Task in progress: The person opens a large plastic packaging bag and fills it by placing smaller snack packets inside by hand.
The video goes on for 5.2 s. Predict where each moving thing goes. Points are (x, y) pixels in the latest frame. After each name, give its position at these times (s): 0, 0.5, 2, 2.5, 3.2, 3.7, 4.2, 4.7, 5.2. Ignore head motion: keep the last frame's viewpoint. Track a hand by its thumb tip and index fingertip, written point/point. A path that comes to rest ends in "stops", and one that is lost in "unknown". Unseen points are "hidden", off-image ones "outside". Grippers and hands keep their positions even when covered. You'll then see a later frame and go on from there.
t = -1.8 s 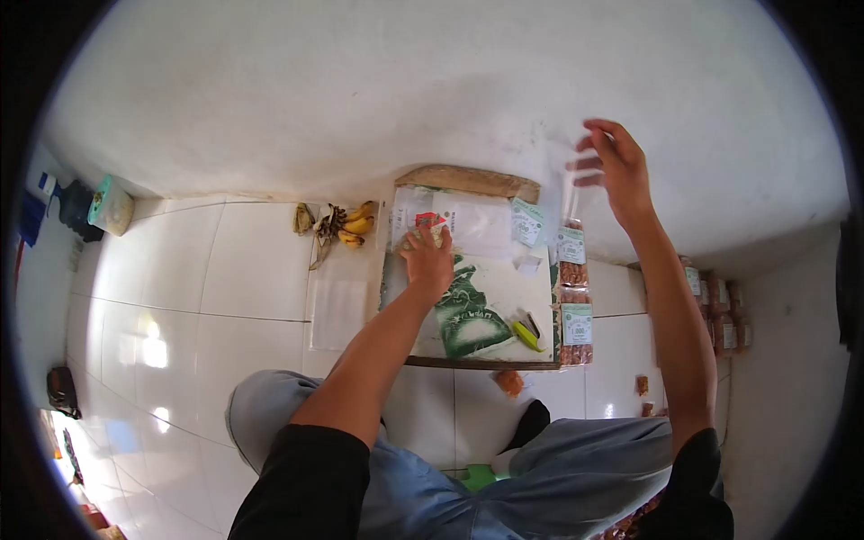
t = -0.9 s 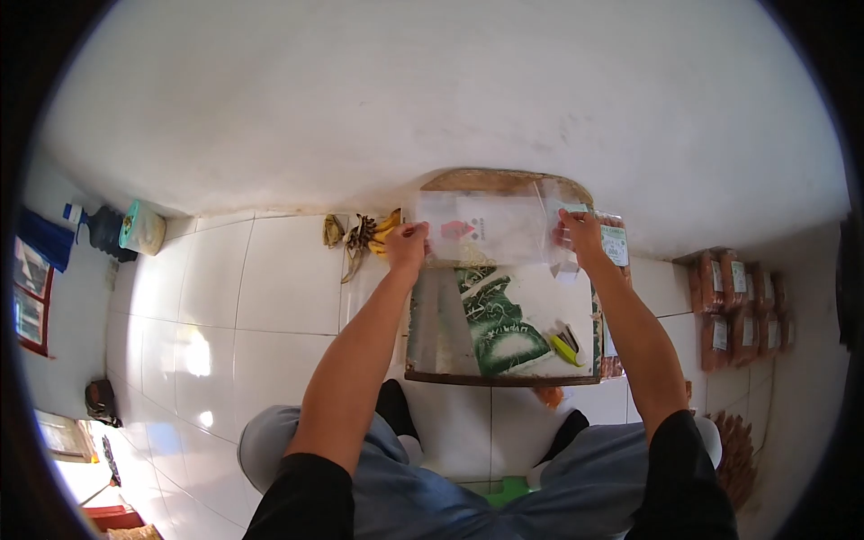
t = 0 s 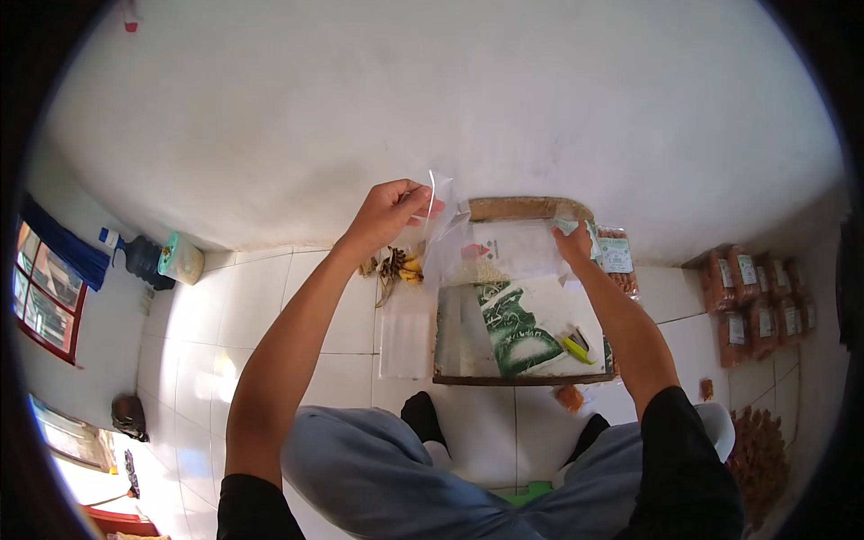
large clear plastic bag: (445, 232) (502, 316) (507, 323) (501, 308) (535, 248) (539, 284) (511, 340) (505, 354) (508, 345)
left hand: (427, 188)/(431, 197) (538, 293)/(511, 283) (537, 267)/(536, 262) (570, 280)/(575, 270) (465, 228)/(431, 224) (464, 230)/(459, 241) (449, 286)/(460, 282) (446, 311)/(450, 312) (432, 310)/(438, 308)
right hand: (554, 225)/(579, 221) (558, 278)/(544, 240) (581, 275)/(582, 269) (562, 308)/(533, 293) (599, 289)/(586, 222) (585, 334)/(583, 266) (541, 400)/(556, 337) (528, 420)/(539, 370) (574, 395)/(577, 362)

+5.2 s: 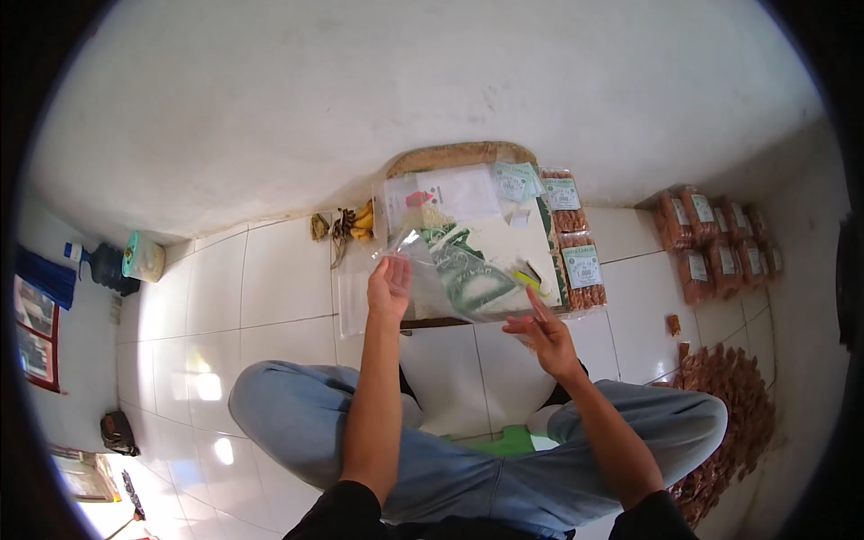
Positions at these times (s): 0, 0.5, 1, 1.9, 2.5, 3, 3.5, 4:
large clear plastic bag: (456, 279) (463, 282) (448, 272) (457, 283) (468, 284) (479, 280) stops
loose cluster of small orange snack packets: hidden hidden hidden hidden (663, 396) (654, 409) (647, 383) (626, 387)
left hand: (381, 256)/(388, 255) (404, 241)/(398, 254) (395, 268)/(408, 280) (482, 304)/(481, 316) (491, 303)/(490, 308) (499, 299)/(489, 309) stops
right hand: (528, 320)/(527, 288) (543, 308)/(541, 279) (504, 298)/(509, 271) (533, 306)/(524, 293) (618, 336)/(615, 345) (670, 395)/(675, 407) (650, 364)/(657, 371) (648, 414)/(633, 422)

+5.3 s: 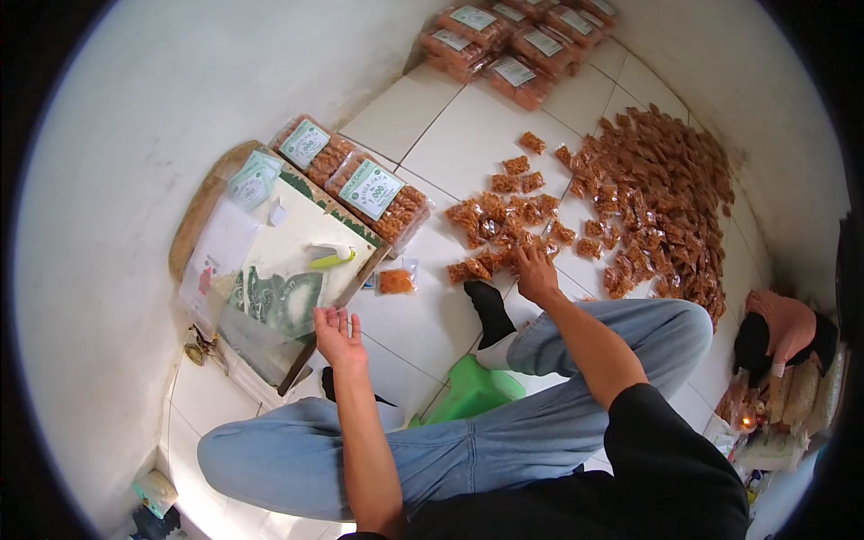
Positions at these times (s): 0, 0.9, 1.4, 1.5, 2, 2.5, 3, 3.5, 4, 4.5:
handful of small orange snack packets: hidden hidden hidden (527, 269) (527, 278) (529, 278) (525, 279) (518, 283) (516, 253) (494, 264)
right hand: (521, 271)/(518, 246) (516, 258)/(518, 252) (529, 243)/(530, 249) (531, 243)/(529, 250) (533, 270)/(542, 284) (523, 283)/(543, 253) (529, 300)/(533, 264) (515, 296)/(521, 277) (514, 275)/(517, 254) (497, 285)/(498, 248)

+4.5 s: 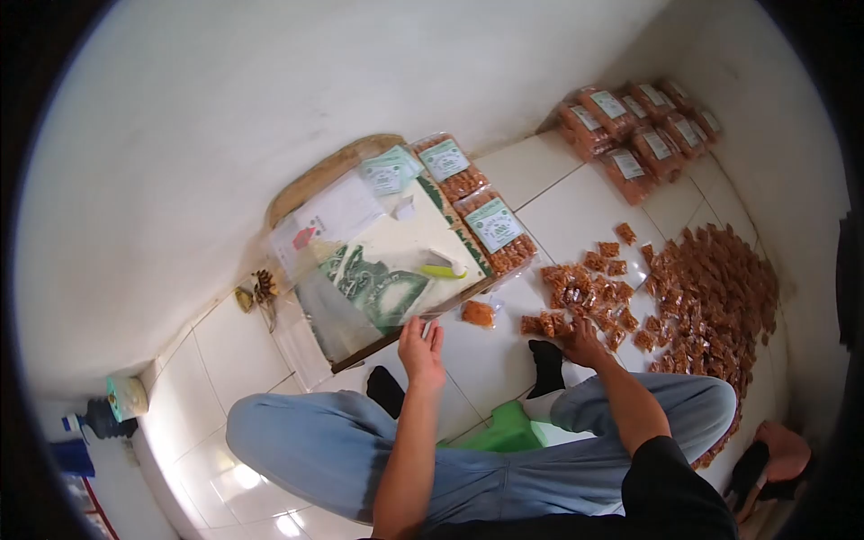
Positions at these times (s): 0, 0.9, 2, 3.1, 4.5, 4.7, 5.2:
large clear plastic bag: (362, 300) (402, 312) (353, 325) (418, 326) (376, 321) (390, 318) (386, 295)
handful of small orange snack packets: (567, 328) (490, 307) (428, 335) (508, 354) (463, 337) (468, 346) (539, 266)
left hand: (412, 316)/(414, 315) (457, 308)/(492, 287) (398, 316)/(429, 302) (525, 384)/(483, 306) (439, 309)/(449, 315) (449, 315)/(461, 323) (471, 293)/(438, 282)
right hand: (563, 346)/(575, 315) (474, 329)/(490, 283) (439, 371)/(428, 336) (509, 384)/(499, 333) (470, 365)/(454, 327) (469, 369)/(457, 336) (533, 284)/(548, 253)

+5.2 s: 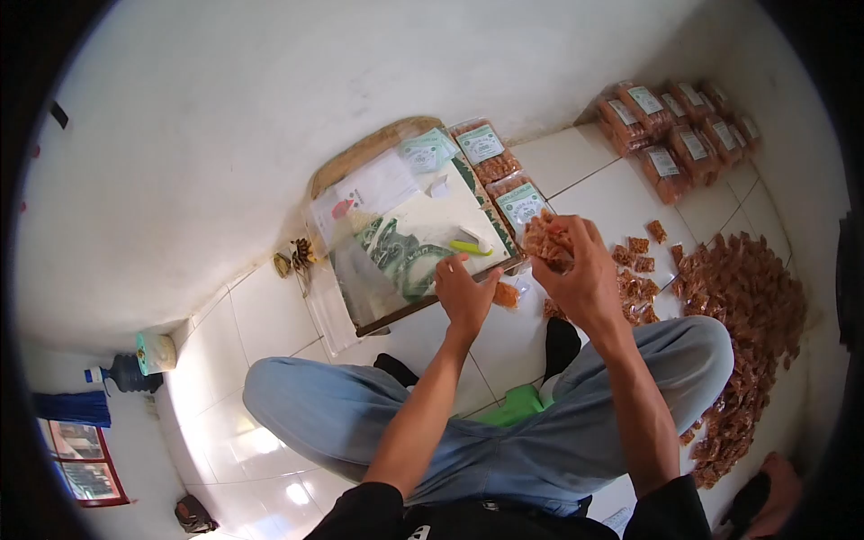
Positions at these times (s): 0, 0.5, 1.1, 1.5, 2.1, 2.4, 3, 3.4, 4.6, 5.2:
large clear plastic bag: (412, 263) (408, 264) (380, 272) (372, 271) (365, 281) (370, 275) (378, 272) (374, 261) (377, 257) (370, 270)
handful of small orange snack packets: (548, 242) (570, 235) (441, 296) (458, 282) (452, 306) (458, 301) (447, 285) (443, 275) (425, 267) (405, 289)
left hand: (492, 269)/(462, 255) (461, 274)/(457, 273) (433, 288)/(422, 281) (420, 280)/(420, 277) (423, 279)/(422, 281) (430, 279)/(427, 276) (428, 283)/(423, 277) (427, 274)/(423, 266) (443, 293)/(440, 291) (466, 302)/(463, 293)
right hand: (542, 259)/(558, 230) (562, 256)/(580, 219) (447, 309)/(437, 284) (454, 292)/(459, 270) (458, 317)/(443, 287) (443, 284)/(443, 285) (439, 262)/(430, 270) (436, 258)/(426, 266) (433, 285)/(415, 255) (421, 305)/(406, 273)

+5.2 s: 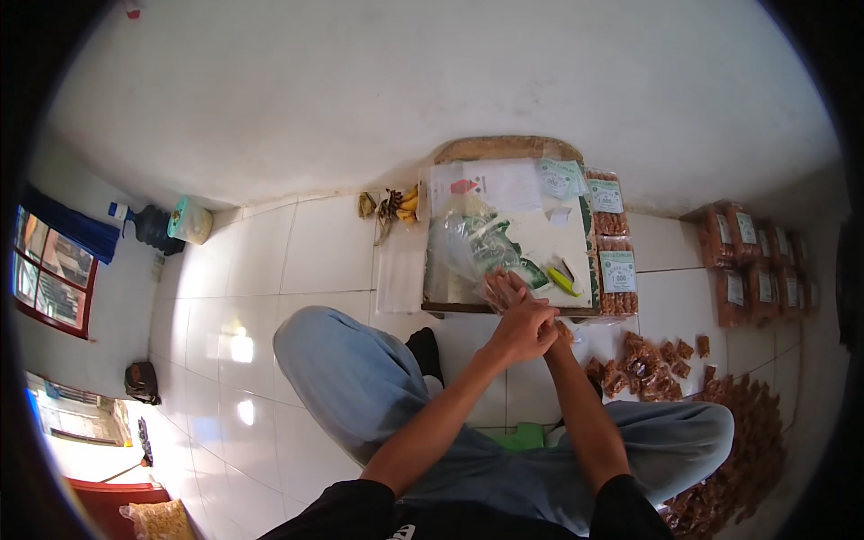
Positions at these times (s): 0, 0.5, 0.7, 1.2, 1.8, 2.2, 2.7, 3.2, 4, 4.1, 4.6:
large clear plastic bag: (479, 256) (487, 267) (483, 269) (487, 276) (489, 274) (488, 273) (475, 284) (476, 283) (481, 279) (483, 279) (476, 280)
handful of small orange snack packets: (502, 290) (505, 286) (501, 298) (505, 313) (490, 290) (484, 287) (478, 291) (477, 288) (481, 285) (487, 286) (473, 285)
left hand: (550, 328)/(551, 319) (494, 297)/(486, 305) (496, 298)/(503, 303) (492, 292)/(507, 285) (497, 292)/(518, 293) (506, 307)/(513, 322) (469, 278)/(464, 282) (468, 276)/(472, 278) (495, 282)/(489, 286) (491, 281)/(486, 294) (465, 311)/(465, 260)
right hand: (509, 311)/(511, 276) (504, 299)/(504, 278) (504, 311)/(500, 285) (508, 335)/(511, 299) (500, 310)/(493, 277) (495, 303)/(488, 274) (478, 303)/(476, 277) (481, 308)/(495, 269) (491, 295)/(486, 274) (490, 294)/(487, 274) (483, 291)/(473, 288)

